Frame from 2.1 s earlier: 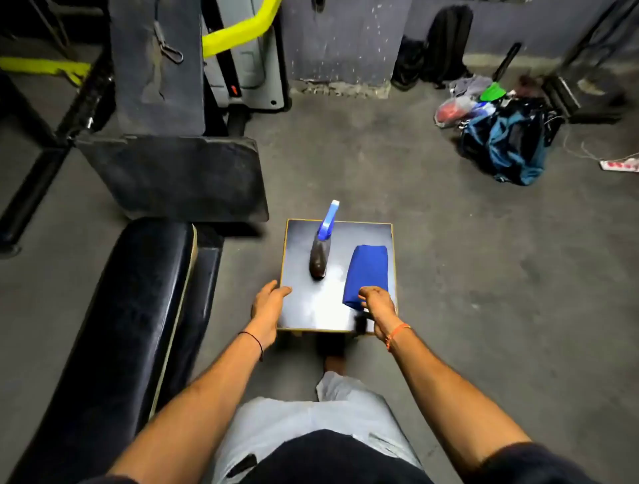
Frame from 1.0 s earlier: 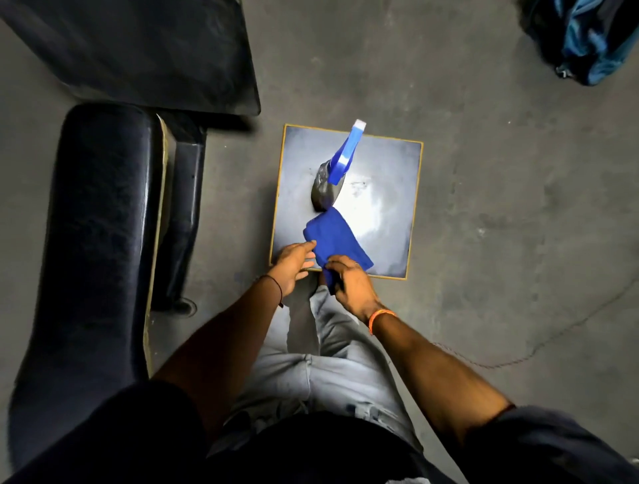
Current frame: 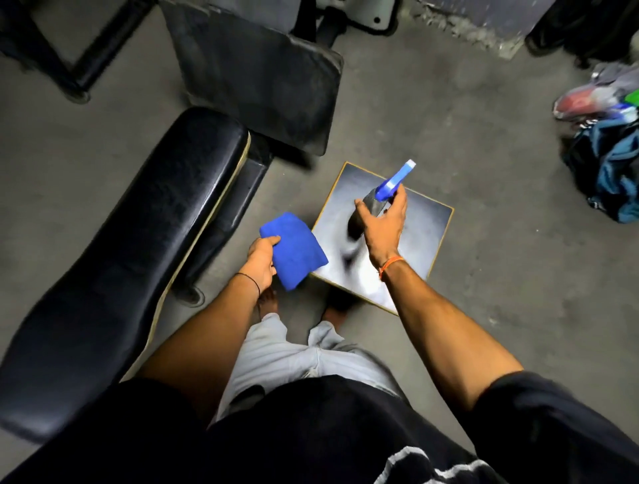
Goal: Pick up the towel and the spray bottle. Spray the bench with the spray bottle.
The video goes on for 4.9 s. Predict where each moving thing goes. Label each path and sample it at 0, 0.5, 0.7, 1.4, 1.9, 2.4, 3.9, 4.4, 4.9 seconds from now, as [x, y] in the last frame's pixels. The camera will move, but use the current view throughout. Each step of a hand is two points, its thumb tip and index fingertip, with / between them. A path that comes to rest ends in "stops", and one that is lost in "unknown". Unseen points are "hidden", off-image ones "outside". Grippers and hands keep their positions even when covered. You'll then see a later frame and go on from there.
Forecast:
blue folded towel: [294, 250] [227, 252] [171, 265] [124, 226] [139, 228] stops
clear spray bottle with blue trigger: [375, 203] [286, 224] [215, 236] [150, 246] [164, 240] [172, 257] [166, 290] [131, 325] [102, 322]
left hand: [279, 239]/[280, 240] [208, 249]/[206, 242] [149, 264]/[146, 262] [115, 230]/[107, 230] [130, 266]/[107, 255] [125, 302]/[75, 306] [97, 358]/[57, 373] [64, 403]/[49, 415] [58, 408]/[58, 413]
right hand: [357, 203]/[385, 187] [262, 207]/[265, 206] [185, 232]/[179, 223] [107, 240]/[112, 239] [122, 237]/[130, 231] [135, 262]/[147, 258] [129, 306]/[132, 302] [91, 347]/[104, 336] [37, 344]/[60, 337]

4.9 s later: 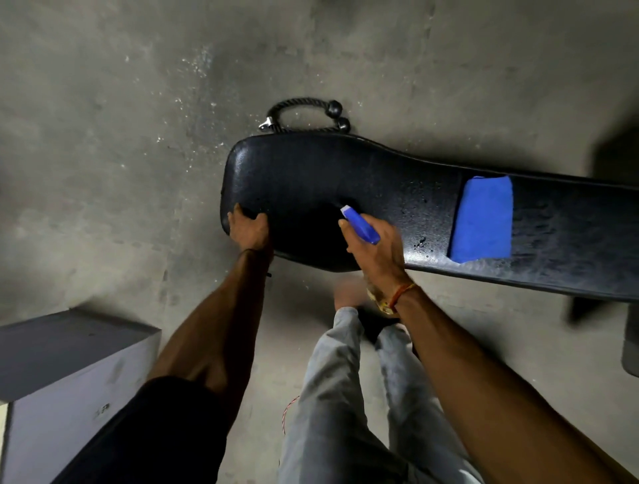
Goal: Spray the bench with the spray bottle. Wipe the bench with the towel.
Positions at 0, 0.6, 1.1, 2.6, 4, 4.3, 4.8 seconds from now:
blue folded towel: [482, 219] [482, 219] [482, 219] [482, 219] [479, 217] [450, 237] [453, 192]
clear spray bottle with blue trigger: [371, 257] [404, 292] [450, 275] [580, 221] [614, 237] stops
left hand: [257, 219]/[248, 209] [297, 214]/[261, 199] [410, 246]/[392, 186] [406, 248]/[396, 182] [397, 210]/[388, 176] [393, 209]/[386, 176] [390, 209]/[386, 176]
right hand: [340, 220]/[349, 233] [381, 256]/[388, 266] [468, 243]/[474, 254] [587, 240]/outside [469, 211]/[483, 187] [435, 227]/[459, 202] [441, 178]/[458, 155]

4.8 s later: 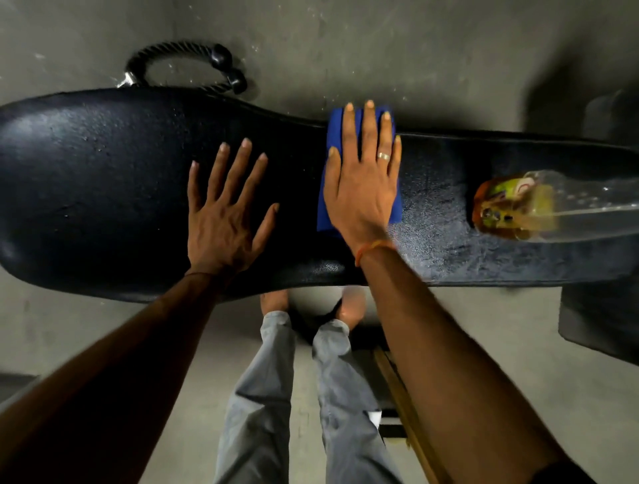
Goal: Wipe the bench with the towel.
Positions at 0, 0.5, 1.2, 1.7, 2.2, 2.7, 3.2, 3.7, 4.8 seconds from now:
blue folded towel: [360, 170] [341, 169] [328, 247] [303, 229] [279, 217] [256, 195] [232, 169] [209, 146] [154, 146]
left hand: [271, 206]/[255, 156] [271, 205]/[256, 157] [261, 209]/[246, 157] [205, 197]/[183, 144] [203, 198]/[182, 144] [200, 195]/[180, 142] [146, 192]/[117, 139] [144, 192]/[116, 138] [82, 197]/[46, 148]
right hand: [339, 151]/[359, 112] [318, 151]/[338, 111] [306, 233]/[323, 192] [282, 213]/[299, 171] [256, 206]/[268, 161] [235, 181]/[248, 136] [214, 154]/[230, 110] [187, 121]/[204, 80] [133, 124]/[148, 81]

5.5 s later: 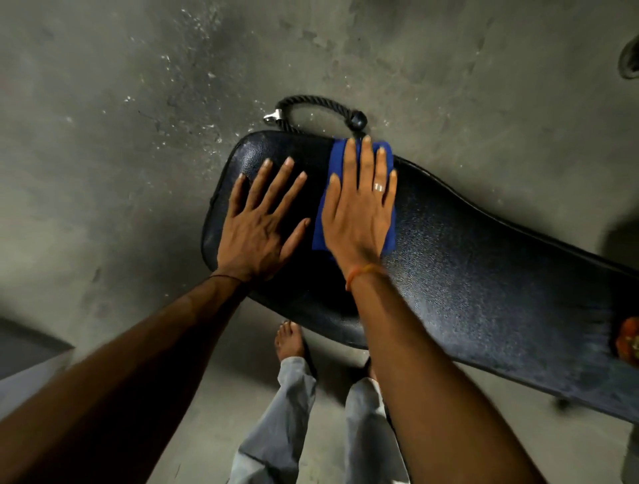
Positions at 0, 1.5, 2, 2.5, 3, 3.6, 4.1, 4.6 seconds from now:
blue folded towel: [355, 197] [297, 216] [278, 214] [264, 240] [245, 180] [231, 224] [250, 214] [261, 171]
left hand: [302, 219]/[295, 173] [256, 214]/[253, 175] [233, 199]/[242, 175] [285, 249]/[274, 208] [276, 184]/[256, 145] [259, 233]/[237, 196] [276, 227]/[260, 186] [288, 179]/[270, 140]
right hand: [341, 178]/[362, 145] [272, 202]/[284, 164] [297, 214]/[291, 179] [335, 219]/[345, 177] [335, 217]/[346, 176] [336, 216]/[347, 175] [338, 216]/[347, 174] [344, 215]/[352, 177]

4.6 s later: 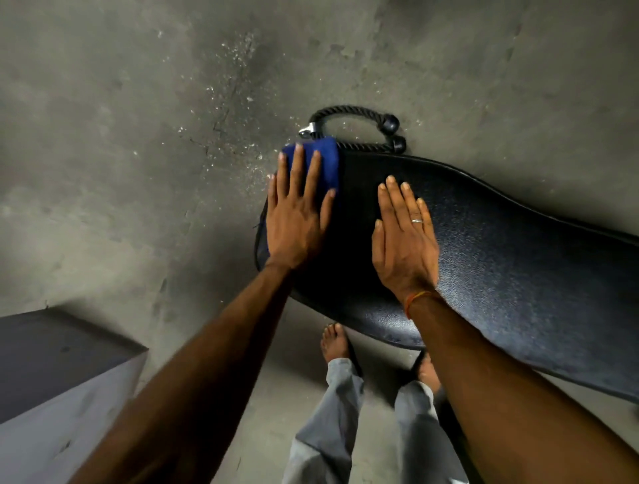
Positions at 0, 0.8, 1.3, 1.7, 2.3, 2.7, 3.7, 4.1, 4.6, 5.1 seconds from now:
blue folded towel: [305, 188] [335, 249] [346, 246] [354, 268] [374, 267] [395, 277] [457, 249] [481, 225] [538, 260] [567, 287]
left hand: [329, 193]/[311, 158] [362, 254]/[344, 216] [305, 222]/[295, 189] [301, 223]/[294, 192] [302, 224]/[293, 191] [311, 225]/[298, 189] [379, 225]/[381, 187] [378, 226]/[380, 186] [481, 259]/[475, 215] [483, 257]/[472, 214]
right hand: [383, 222]/[389, 185] [416, 217]/[417, 187] [392, 224]/[398, 192] [334, 251]/[352, 215] [345, 252]/[360, 212] [373, 259]/[393, 221] [443, 231]/[469, 198] [470, 200]/[491, 169] [529, 239]/[546, 207] [556, 265]/[580, 233]

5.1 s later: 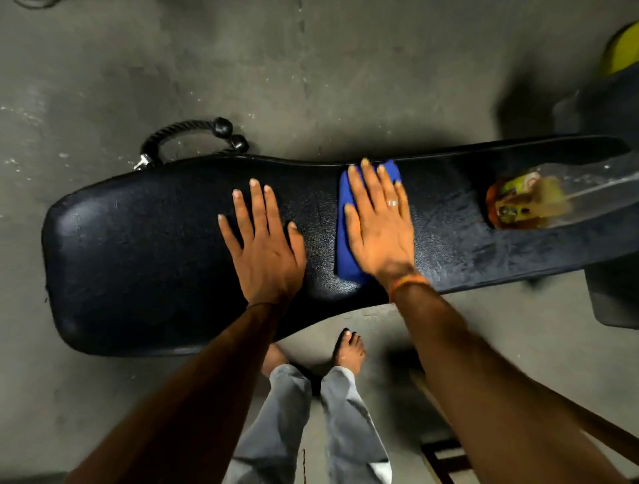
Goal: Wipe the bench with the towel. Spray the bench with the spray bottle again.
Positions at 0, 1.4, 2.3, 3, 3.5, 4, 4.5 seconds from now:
blue folded towel: [370, 221] [391, 209] [398, 214] [393, 209] [390, 216] stops
clear spray bottle with blue trigger: [569, 194] [569, 194] [510, 183] [409, 301] [377, 324] [406, 333] [396, 328]
left hand: [288, 227]/[260, 192] [287, 227]/[262, 192] [413, 209]/[404, 168] [412, 226]/[409, 183] [415, 228]/[403, 187] [415, 230]/[400, 188] [426, 229]/[401, 190]
right hand: [350, 206]/[356, 169] [385, 205]/[391, 176] outside [575, 280]/[556, 291] [483, 318]/[469, 347] [554, 316]/[527, 328] [529, 308]/[498, 325]

